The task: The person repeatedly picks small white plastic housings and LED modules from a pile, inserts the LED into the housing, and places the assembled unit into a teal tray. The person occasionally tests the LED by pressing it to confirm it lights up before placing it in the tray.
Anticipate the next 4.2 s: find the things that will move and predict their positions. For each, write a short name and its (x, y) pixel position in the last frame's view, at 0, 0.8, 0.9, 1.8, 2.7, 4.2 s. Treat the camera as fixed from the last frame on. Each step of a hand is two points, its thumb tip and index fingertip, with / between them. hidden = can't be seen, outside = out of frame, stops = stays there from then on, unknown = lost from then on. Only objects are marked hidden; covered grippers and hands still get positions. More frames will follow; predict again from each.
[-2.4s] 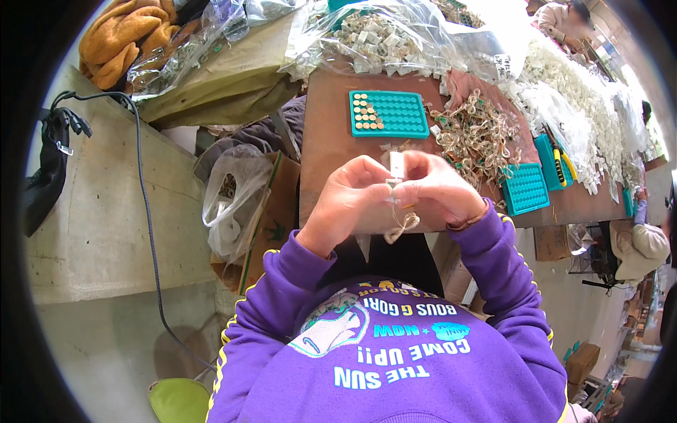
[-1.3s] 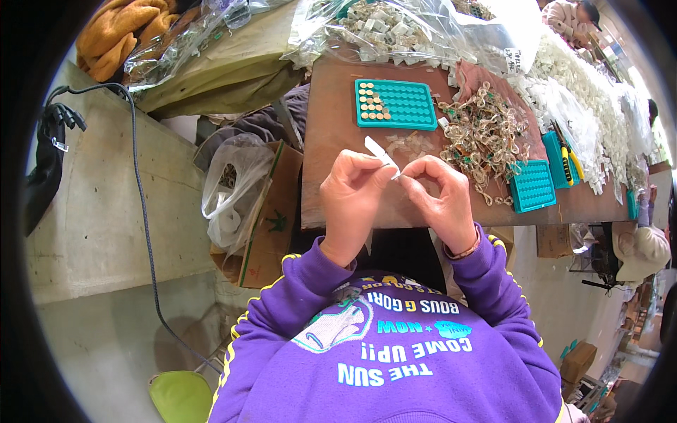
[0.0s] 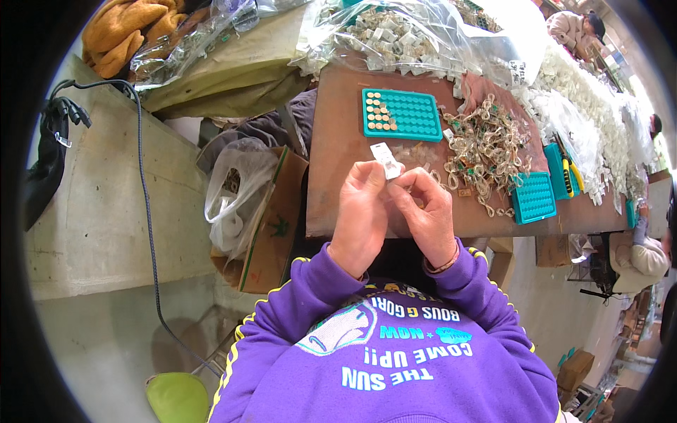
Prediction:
white plastic housing with LED wire: (387, 162) (368, 146) (371, 146) (384, 148) (388, 153) (378, 147)
button cell battery: hidden hidden (390, 113) (385, 152) (388, 153) hidden
left hand: (370, 161)/(378, 163) (359, 148)/(361, 147) (361, 148)/(363, 146) (375, 154)/(378, 150) (376, 154)/(383, 152) (365, 149)/(373, 148)
right hand: (391, 188)/(394, 183) (401, 114)/(402, 108) (397, 114)/(396, 105) (393, 156)/(395, 150) (399, 157)/(395, 146) (400, 124)/(399, 110)

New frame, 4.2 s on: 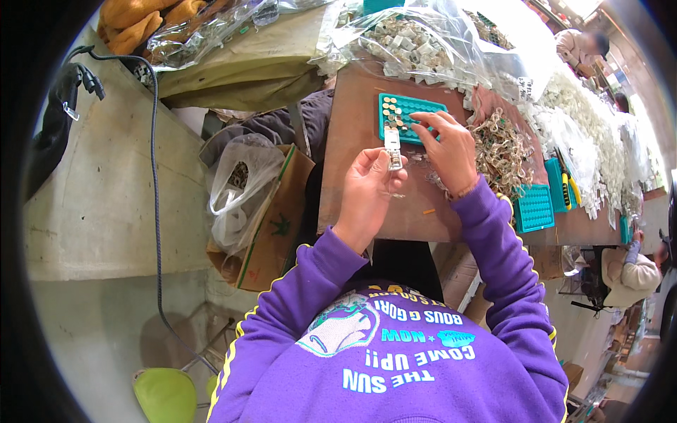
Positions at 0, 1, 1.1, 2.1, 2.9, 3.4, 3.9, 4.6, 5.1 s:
white plastic housing with LED wire: (394, 150) (398, 151) (398, 152) (400, 156) (389, 149) (407, 167) (414, 192) (418, 190) (418, 184)
button cell battery: (410, 125) (407, 151) (406, 152) (399, 160) hidden hidden hidden hidden hidden
left hand: (381, 152)/(388, 151) (388, 155)/(392, 152) (389, 156)/(393, 153) (389, 158)/(393, 156) (378, 156)/(385, 152) (394, 175)/(402, 169) (397, 177)/(420, 172) (409, 190)/(419, 184) (402, 186)/(418, 182)
right hand: (415, 130)/(414, 116) (416, 151)/(420, 145) (415, 153)/(418, 147) (407, 163)/(412, 157) (399, 171)/(394, 157) (413, 175)/(413, 143) (419, 201)/(419, 179) (417, 202)/(422, 182) (413, 195)/(418, 175)

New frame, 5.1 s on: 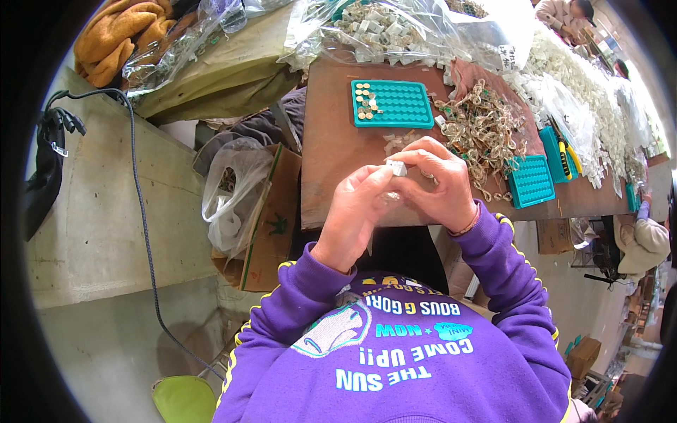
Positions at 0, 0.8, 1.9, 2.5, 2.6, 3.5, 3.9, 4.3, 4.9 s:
white plastic housing with LED wire: (396, 168) (397, 165) (358, 148) (358, 147) (358, 148) (363, 148) (377, 156) stops
left hand: (379, 172)/(396, 166) (379, 166)/(395, 167) (344, 148)/(351, 137) (343, 148)/(351, 136) (343, 148)/(351, 136) (347, 147)/(355, 136) (362, 153)/(372, 140) (365, 156)/(375, 142) (367, 159)/(372, 144)
right hand: (393, 180)/(394, 159) (395, 181)/(394, 157) (404, 156)/(399, 149) (401, 158)/(398, 152) (400, 156)/(398, 152) (401, 145)/(397, 141) (403, 139)/(399, 137) (403, 139)/(401, 134) (396, 143)/(394, 143)

